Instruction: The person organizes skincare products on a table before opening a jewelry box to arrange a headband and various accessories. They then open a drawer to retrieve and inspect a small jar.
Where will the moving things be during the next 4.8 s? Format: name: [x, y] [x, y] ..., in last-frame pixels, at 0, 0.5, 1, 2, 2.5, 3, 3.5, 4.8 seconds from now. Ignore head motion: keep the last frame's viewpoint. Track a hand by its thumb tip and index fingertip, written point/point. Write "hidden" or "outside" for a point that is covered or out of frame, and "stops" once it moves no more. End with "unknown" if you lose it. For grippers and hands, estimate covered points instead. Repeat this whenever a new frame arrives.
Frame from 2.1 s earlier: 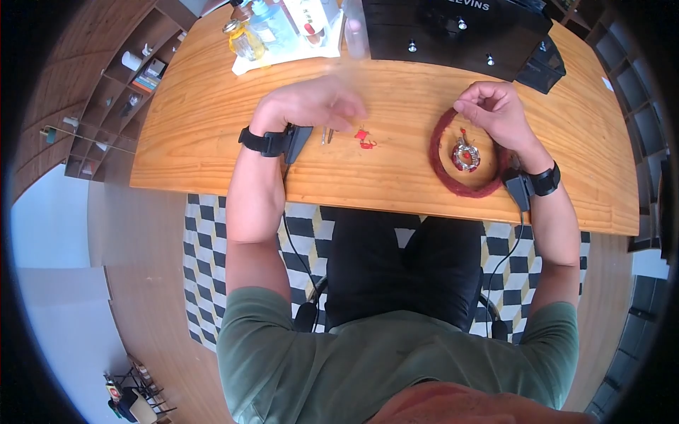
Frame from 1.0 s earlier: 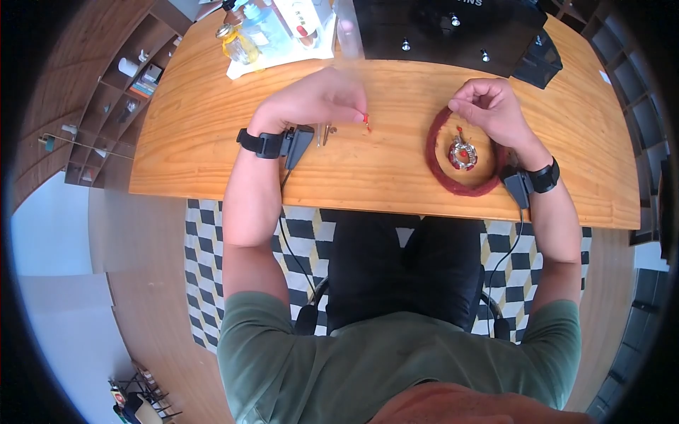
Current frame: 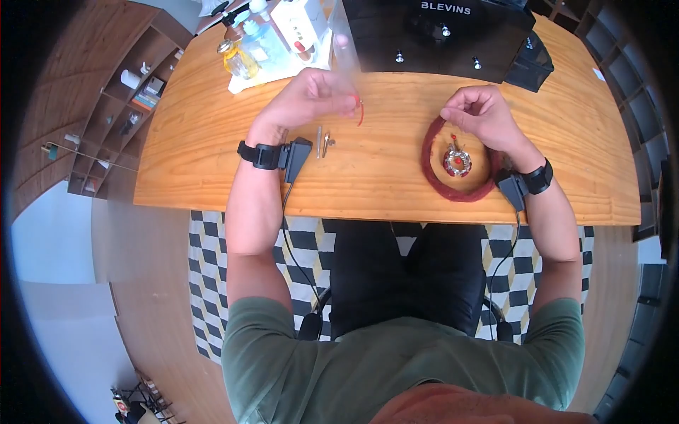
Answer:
small red tasseled hair clip: [359, 106] [359, 111] [354, 146] [401, 157] [401, 157] hidden hidden hidden
round silver claw clip with red roses and beads: [457, 162] [457, 162] [457, 162] [457, 162] [457, 162] [457, 163] [455, 122] [439, 110]
left hand: [354, 104]/[354, 104] [354, 107]/[355, 111] [345, 145]/[345, 142] [337, 48]/[332, 59] [431, 78]/[425, 82] [433, 106]/[427, 105] [438, 111]/[436, 110] [433, 117]/[430, 106]
right hand: [443, 113]/[445, 116] [443, 113]/[445, 116] [478, 77]/[485, 92] [482, 119]/[493, 119] [468, 122]/[477, 119] [465, 156]/[465, 146] [461, 119]/[463, 119] [455, 117]/[449, 110]

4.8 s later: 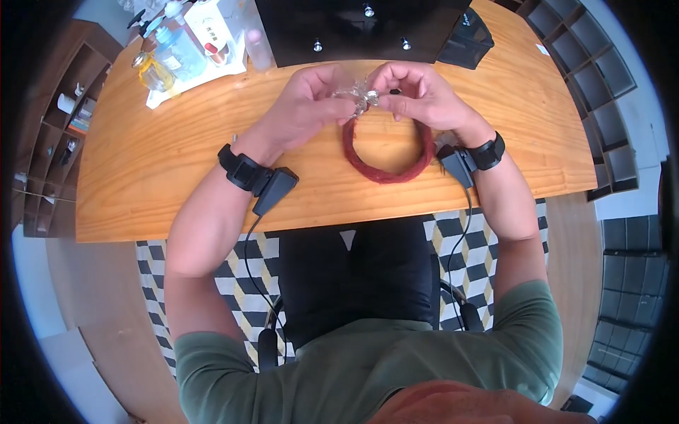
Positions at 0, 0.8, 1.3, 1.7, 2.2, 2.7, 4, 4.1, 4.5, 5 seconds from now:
left hand: [352, 107]/[350, 96] [359, 102]/[365, 86] [354, 94]/[365, 78] [359, 97]/[367, 80] [355, 97]/[361, 75] [362, 105]/[364, 78] [363, 97]/[361, 90] [362, 97]/[362, 88] [361, 99]/[367, 86] [363, 101]/[368, 91]
right hand: [380, 104]/[372, 97] [382, 109]/[376, 113] [395, 106]/[387, 112] [394, 97]/[392, 102] [401, 98]/[401, 99] [391, 94]/[385, 95] [393, 96]/[390, 98] [393, 89]/[383, 88] [378, 117]/[365, 121] [371, 128]/[365, 123]

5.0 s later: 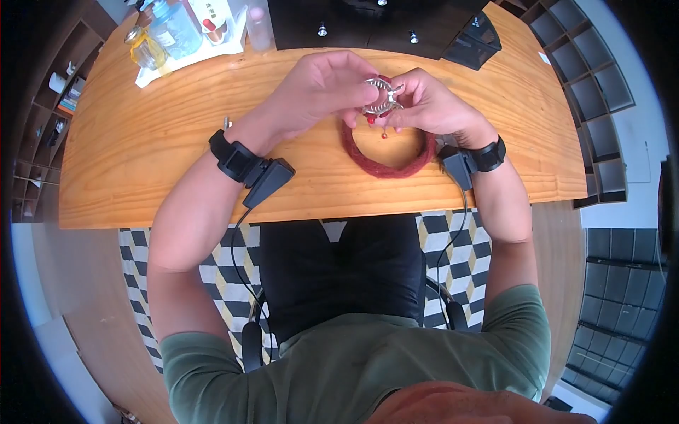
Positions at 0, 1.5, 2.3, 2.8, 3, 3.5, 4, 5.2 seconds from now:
round silver claw clip with red roses and beads: [379, 96] [374, 102] [371, 99] [371, 96] [371, 100] [364, 83] [345, 79] [373, 78]
left hand: [372, 91]/[377, 81] [374, 102]/[376, 96] [364, 92]/[372, 75] [371, 99]/[378, 78] [372, 102]/[379, 77] [361, 86]/[364, 67] [344, 65]/[353, 55] [357, 71]/[379, 60]
right hand: [376, 120]/[370, 115] [383, 99]/[377, 94] [380, 95]/[376, 79] [376, 106]/[374, 92] [374, 109]/[368, 94] [397, 84]/[396, 72] [398, 86]/[398, 83] [393, 84]/[390, 90]

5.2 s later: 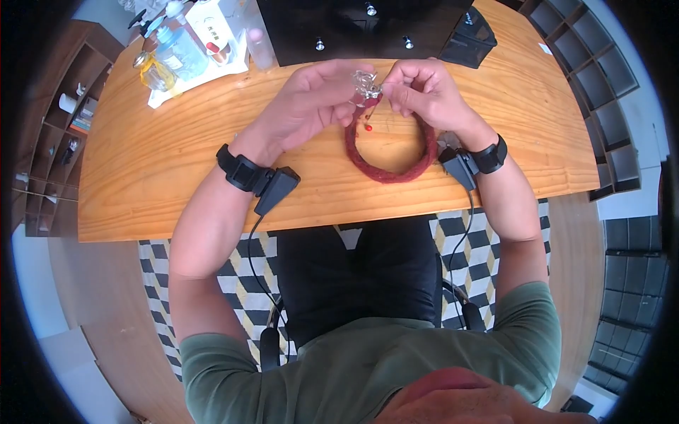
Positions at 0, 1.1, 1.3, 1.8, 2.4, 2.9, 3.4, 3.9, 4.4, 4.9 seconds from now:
round silver claw clip with red roses and beads: [366, 88] [375, 86] [382, 73] [390, 62] [398, 56] [408, 47] [400, 48] [402, 53] [390, 62] [389, 63]
left hand: [349, 84]/[371, 71] [364, 98]/[365, 88] [368, 105]/[370, 88] [366, 109]/[372, 102] [370, 108]/[376, 103] [367, 100]/[362, 105] [371, 106]/[365, 112] [372, 107]/[373, 115] [364, 92]/[371, 90] [366, 102]/[371, 102]
right hand: [386, 93]/[384, 98] [379, 92]/[378, 91] [391, 81]/[388, 77] [393, 77]/[387, 64] [398, 71]/[394, 61] [408, 61]/[409, 56] [397, 66]/[406, 58] [398, 70]/[405, 63] [391, 77]/[393, 72] [390, 80]/[393, 77]

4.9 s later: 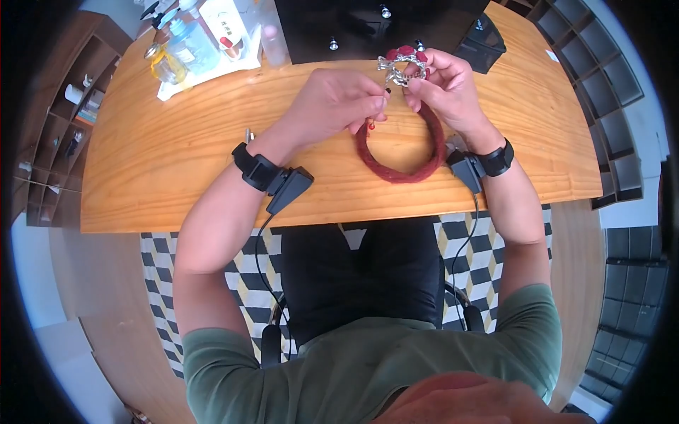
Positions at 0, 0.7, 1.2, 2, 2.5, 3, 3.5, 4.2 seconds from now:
round silver claw clip with red roses and beads: [404, 66] [405, 67] [406, 68] [401, 71] [423, 61] [396, 104] [385, 103] [394, 106]
left hand: [381, 103]/[386, 103] [376, 93]/[378, 94] [376, 92]/[378, 94] [377, 101]/[376, 96] [381, 108]/[383, 100] [379, 101]/[383, 92] [374, 102]/[384, 87] [370, 101]/[373, 90]
right hand: [405, 82]/[407, 79] [407, 83]/[416, 85] [409, 84]/[404, 77] [403, 86]/[399, 78] [426, 74]/[417, 64] [401, 103]/[396, 109] [397, 105]/[389, 102] [404, 99]/[404, 105]

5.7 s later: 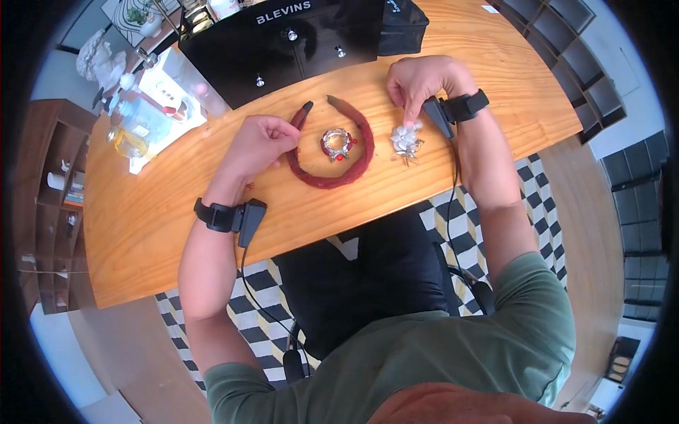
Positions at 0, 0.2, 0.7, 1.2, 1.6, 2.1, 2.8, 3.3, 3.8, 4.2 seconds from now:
white flower hair clip: [406, 141] [406, 143] [405, 123] [300, 102] [289, 104] [298, 114] [304, 117] [308, 119] [381, 101] [385, 123]
left hand: [297, 141]/[298, 140] [296, 140]/[297, 140] [297, 140]/[297, 141] [279, 98]/[295, 117] [268, 99]/[275, 102] [274, 102]/[282, 106] [288, 114]/[295, 112] [289, 113]/[297, 112] [299, 138]/[291, 134] [301, 141]/[291, 132]
right hand: [412, 123]/[406, 106] [412, 128]/[400, 110] [404, 101]/[400, 85] [335, 80]/[350, 76] [326, 111]/[329, 101] [318, 98]/[311, 81] [313, 129]/[315, 120] [314, 120]/[318, 122] [376, 99]/[386, 99] [385, 119]/[399, 119]

